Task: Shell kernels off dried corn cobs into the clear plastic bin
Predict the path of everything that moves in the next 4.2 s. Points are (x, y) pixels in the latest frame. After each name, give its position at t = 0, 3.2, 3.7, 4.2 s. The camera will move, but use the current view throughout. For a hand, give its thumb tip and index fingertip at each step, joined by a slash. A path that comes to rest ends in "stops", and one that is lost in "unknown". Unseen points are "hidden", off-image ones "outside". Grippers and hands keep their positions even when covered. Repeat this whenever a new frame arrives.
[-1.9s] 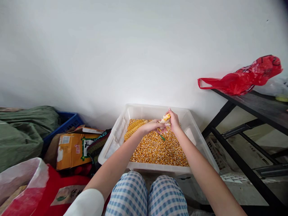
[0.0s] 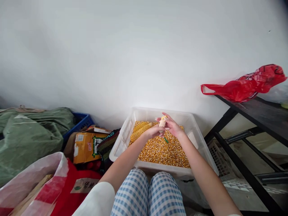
left hand: (168, 130)/(167, 129) outside outside outside

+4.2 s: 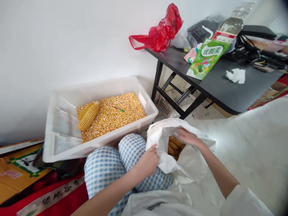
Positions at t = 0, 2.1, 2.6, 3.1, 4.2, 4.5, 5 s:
full yellow corn cob: (84, 111) (82, 111) (85, 112) hidden (96, 98) stops
green-handled screwdriver: (120, 110) (116, 112) (115, 103) (108, 90) (107, 86) (107, 87) (106, 89)
white woven sack: (178, 150) (165, 120) stops
left hand: (157, 162)/(155, 162) (85, 112)/(83, 113) (88, 112)/(81, 113) unknown
right hand: (178, 136)/(177, 132) (113, 117)/(117, 115) (110, 103)/(111, 102) (100, 87)/(101, 90) (91, 83)/(95, 86) (90, 84)/(95, 87) (90, 88)/(94, 90)

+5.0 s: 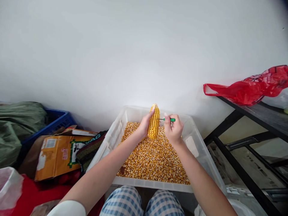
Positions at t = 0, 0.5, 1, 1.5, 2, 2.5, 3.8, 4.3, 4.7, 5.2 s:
left hand: (154, 111)/(159, 115) (154, 113)/(156, 116) (157, 115)/(159, 118) (158, 115)/(157, 118) (159, 116)/(160, 117) (154, 111)/(155, 116) (153, 111)/(153, 116) (157, 115)/(155, 117) (157, 117)/(154, 118) (158, 118)/(154, 119)
right hand: (165, 118)/(166, 121) (162, 120)/(162, 123) (160, 121)/(160, 125) (169, 113)/(167, 118) (172, 110)/(168, 118) (170, 114)/(166, 118) (167, 114)/(163, 118) (166, 113)/(163, 119) stops

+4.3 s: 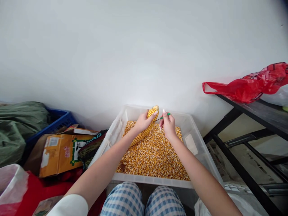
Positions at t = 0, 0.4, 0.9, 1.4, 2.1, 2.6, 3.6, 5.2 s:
full yellow corn cob: (150, 119) (150, 119) (151, 119) (152, 119) (150, 118) (145, 117) (139, 111) hidden
green-handled screwdriver: (164, 117) (162, 117) (163, 118) (162, 119) (162, 117) (159, 117) (151, 122) (151, 123)
left hand: (156, 114)/(154, 116) (156, 115)/(153, 116) (158, 116)/(153, 117) (157, 117)/(154, 117) (157, 116)/(152, 117) (146, 106)/(148, 112) (138, 102)/(141, 104) unknown
right hand: (165, 111)/(162, 117) (164, 112)/(160, 118) (164, 112)/(161, 119) (161, 113)/(160, 120) (162, 112)/(160, 119) (160, 112)/(156, 117) (150, 122)/(149, 123) (150, 123)/(150, 125)

